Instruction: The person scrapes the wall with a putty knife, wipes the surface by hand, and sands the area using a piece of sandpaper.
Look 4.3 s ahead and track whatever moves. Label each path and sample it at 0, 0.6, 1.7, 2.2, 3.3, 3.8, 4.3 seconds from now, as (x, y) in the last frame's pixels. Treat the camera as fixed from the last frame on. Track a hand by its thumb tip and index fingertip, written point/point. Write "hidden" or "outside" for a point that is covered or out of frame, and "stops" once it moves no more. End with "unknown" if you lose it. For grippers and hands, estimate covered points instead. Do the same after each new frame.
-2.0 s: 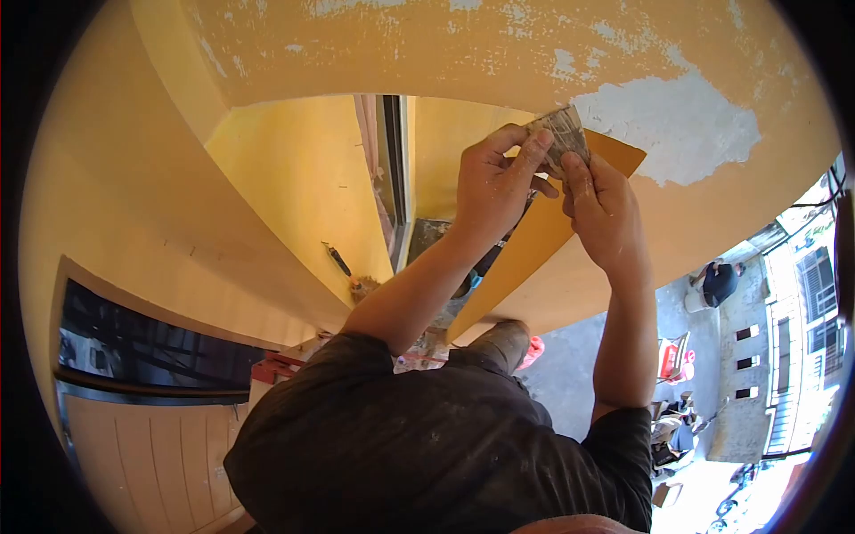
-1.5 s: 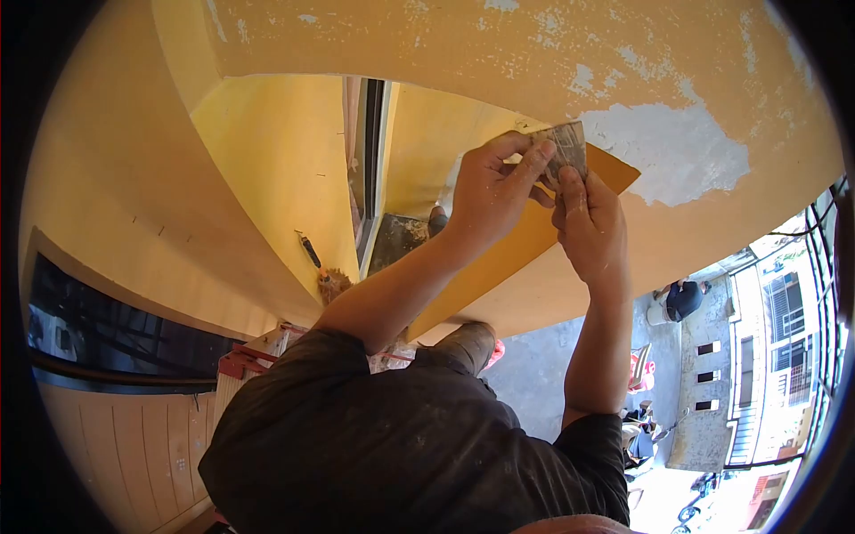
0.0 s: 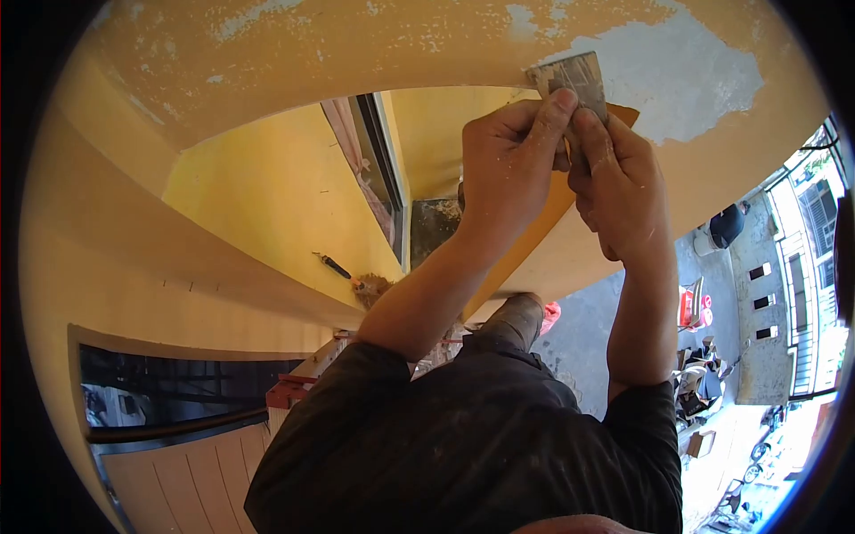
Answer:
metal putty knife: (577, 104) (585, 100) (590, 93) (583, 92) (591, 99) (585, 95) (616, 162)
left hand: (564, 96)/(572, 133) (571, 88)/(577, 133) (569, 80)/(586, 108) (568, 79)/(584, 103) (569, 90)/(586, 129) (570, 82)/(583, 134) (590, 148)/(575, 149)
right hand: (582, 115)/(569, 157) (585, 109)/(574, 153) (604, 111)/(582, 141) (592, 102)/(573, 129) (596, 112)/(584, 155) (590, 103)/(577, 148) (620, 173)/(606, 205)

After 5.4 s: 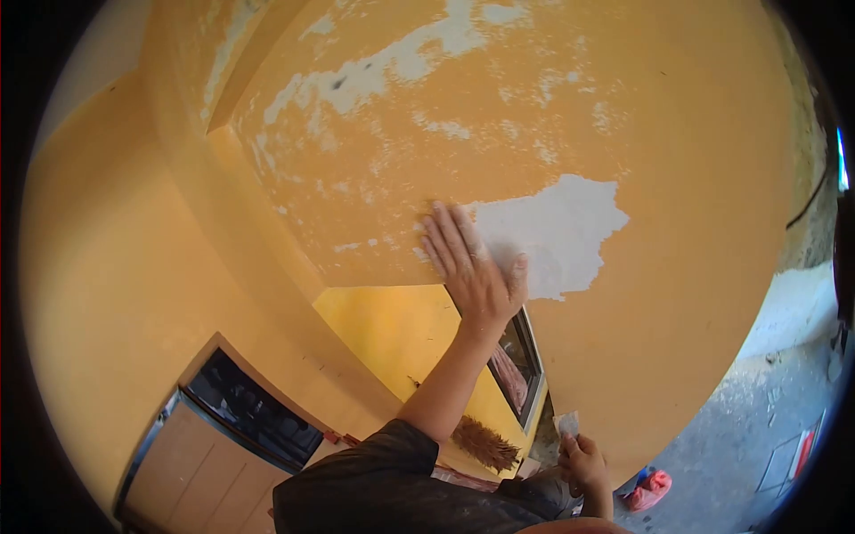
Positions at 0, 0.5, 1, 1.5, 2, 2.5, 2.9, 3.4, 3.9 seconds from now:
metal putty knife: (569, 431) (542, 441) (569, 443) (552, 393) (516, 308) (517, 282) (535, 247) (532, 238) (530, 242)
left hand: (525, 253)/(451, 208) (541, 322)/(487, 275) (534, 388)/(534, 374) (517, 386)/(526, 386) (476, 297)/(497, 312) (499, 254)/(515, 265) (514, 225)/(520, 243) (517, 217)/(518, 233) (516, 213)/(513, 237)
right hand: (566, 435)/(563, 448) (538, 444)/(539, 456) (563, 450)/(562, 462) (546, 403)/(544, 419) (514, 320)/(520, 336) (504, 299)/(519, 232) (531, 272)/(540, 219) (525, 256)/(532, 209) (523, 254)/(529, 206)

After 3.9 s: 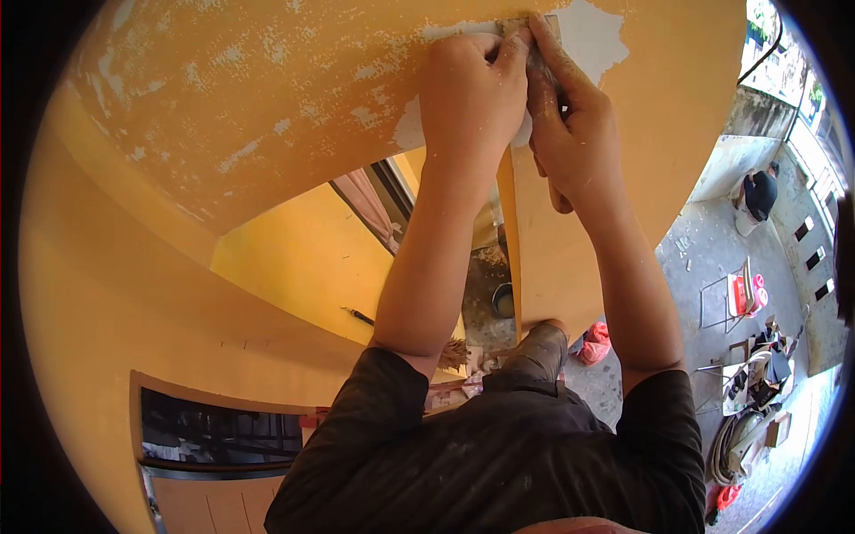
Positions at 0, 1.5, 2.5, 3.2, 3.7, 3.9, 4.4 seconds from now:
metal putty knife: (541, 69) (553, 67) (655, 355) (607, 344) (571, 293) (545, 269) (488, 204)
left hand: (530, 34)/(510, 68) (539, 37)/(521, 75) (438, 251)/(422, 252) (533, 299)/(529, 285) (556, 268)/(556, 259) (520, 232)/(522, 241) (433, 169)/(449, 205)
right hand: (532, 84)/(530, 31) (548, 81)/(542, 30) (655, 338)/(656, 330) (610, 356)/(611, 344) (575, 320)/(583, 296) (560, 315)/(558, 285) (514, 269)/(516, 232)

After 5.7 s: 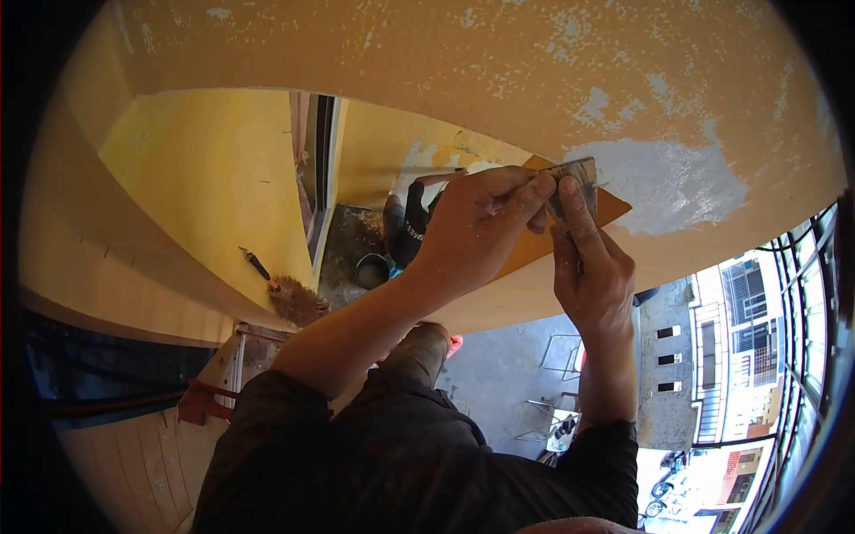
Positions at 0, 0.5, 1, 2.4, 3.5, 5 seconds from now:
metal putty knife: (576, 200) (575, 197) (568, 211) (570, 280) (554, 378) (535, 375)
left hand: (544, 187)/(551, 193) (545, 185)/(554, 195) (535, 200)/(530, 201) (563, 250)/(556, 242) (582, 345)/(569, 337) (562, 335)/(550, 331)
right hand: (563, 228)/(565, 181) (558, 221)/(560, 176) (544, 232)/(550, 191) (557, 282)/(584, 240) (539, 371)/(589, 341) (522, 365)/(569, 332)

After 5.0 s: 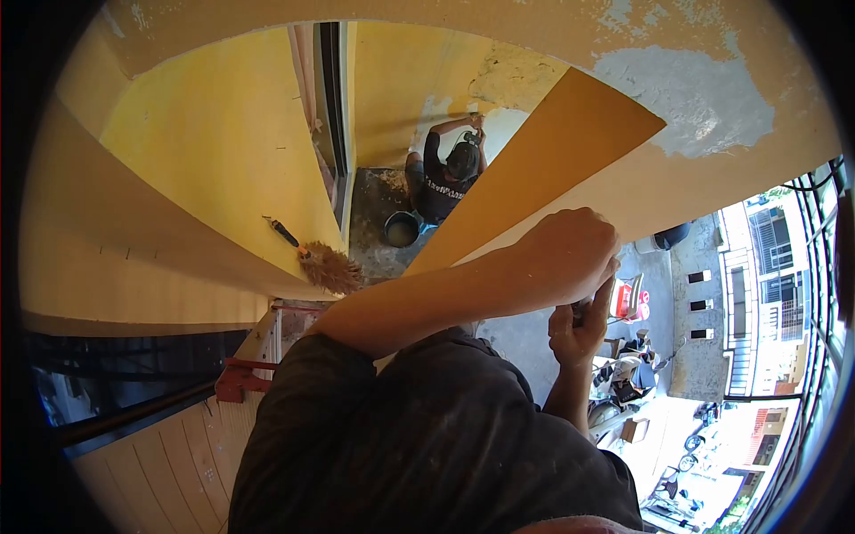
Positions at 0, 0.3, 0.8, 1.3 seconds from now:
metal putty knife: (581, 310) (582, 313) (581, 312) (619, 266)
left hand: (607, 264)/(594, 262) (610, 267)/(594, 264) (606, 266)/(594, 265) (616, 241)/(604, 235)
right hand: (567, 301)/(612, 264) (568, 303)/(614, 268) (566, 303)/(610, 268) (610, 271)/(635, 237)

